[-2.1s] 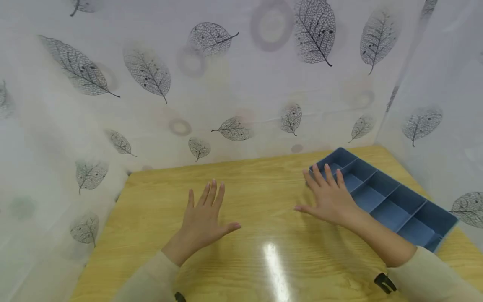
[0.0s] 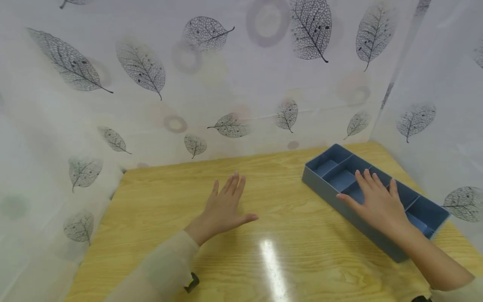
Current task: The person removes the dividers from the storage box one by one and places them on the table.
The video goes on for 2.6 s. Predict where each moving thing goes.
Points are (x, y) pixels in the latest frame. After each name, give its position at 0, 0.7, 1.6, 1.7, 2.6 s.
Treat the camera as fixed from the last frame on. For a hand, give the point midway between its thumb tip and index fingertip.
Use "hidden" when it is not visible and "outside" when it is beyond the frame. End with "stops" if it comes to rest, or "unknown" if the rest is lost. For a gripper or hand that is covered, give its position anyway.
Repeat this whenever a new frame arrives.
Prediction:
left hand: (250, 196) (262, 195) (284, 190) (287, 189) (304, 173)
right hand: (349, 184) (364, 190) (387, 197) (388, 198) (405, 200)

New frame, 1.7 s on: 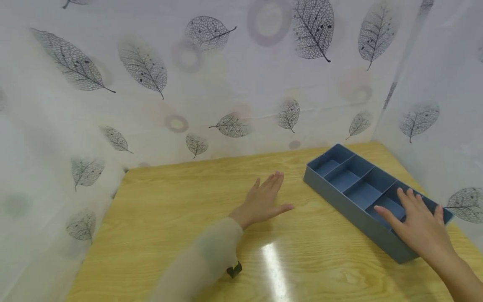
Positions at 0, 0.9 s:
left hand: (289, 189) (305, 173)
right hand: (390, 198) (407, 200)

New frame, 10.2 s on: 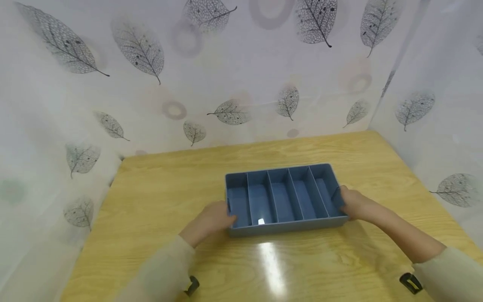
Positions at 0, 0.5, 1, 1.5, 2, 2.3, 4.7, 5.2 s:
flat blue plastic divider: (249, 199) (249, 199) (249, 199) (251, 203) (251, 202) (251, 201) (250, 190) (250, 185)
left hand: (231, 220) (230, 199) (239, 204) (252, 199) (253, 202) (253, 201) (251, 192) (250, 188)

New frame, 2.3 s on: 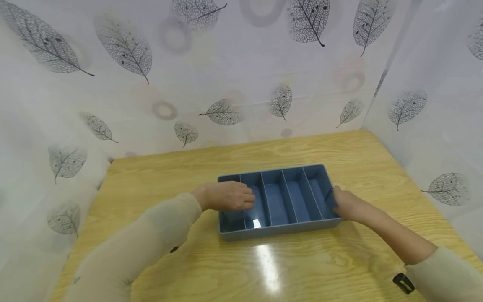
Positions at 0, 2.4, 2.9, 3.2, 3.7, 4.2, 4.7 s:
flat blue plastic divider: (243, 206) (242, 195) (241, 190) (240, 188) (229, 187) (212, 180) (198, 173)
left hand: (246, 204) (244, 195) (242, 191) (240, 189) (231, 184) (213, 178) (196, 169)

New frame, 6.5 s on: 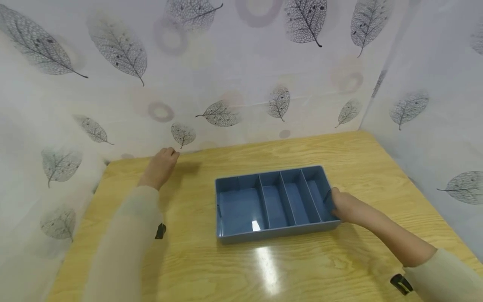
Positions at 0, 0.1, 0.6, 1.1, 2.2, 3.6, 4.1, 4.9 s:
flat blue plastic divider: (177, 154) (176, 154) (178, 164) stops
left hand: (175, 157) (174, 160) (176, 168) (179, 168) (183, 170) (202, 168) (219, 175) (243, 183)

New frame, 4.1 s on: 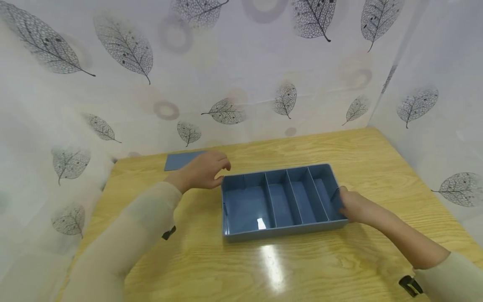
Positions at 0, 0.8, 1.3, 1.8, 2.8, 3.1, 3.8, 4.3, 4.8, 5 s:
flat blue plastic divider: (269, 200) (269, 200) (269, 200) (270, 201) (269, 202) (270, 202) (270, 197) (270, 190) (270, 183) (264, 175)
left hand: (225, 173) (249, 181) (263, 188) (268, 196) (274, 194) (273, 193) (275, 188) (274, 181) (267, 170) (257, 165)

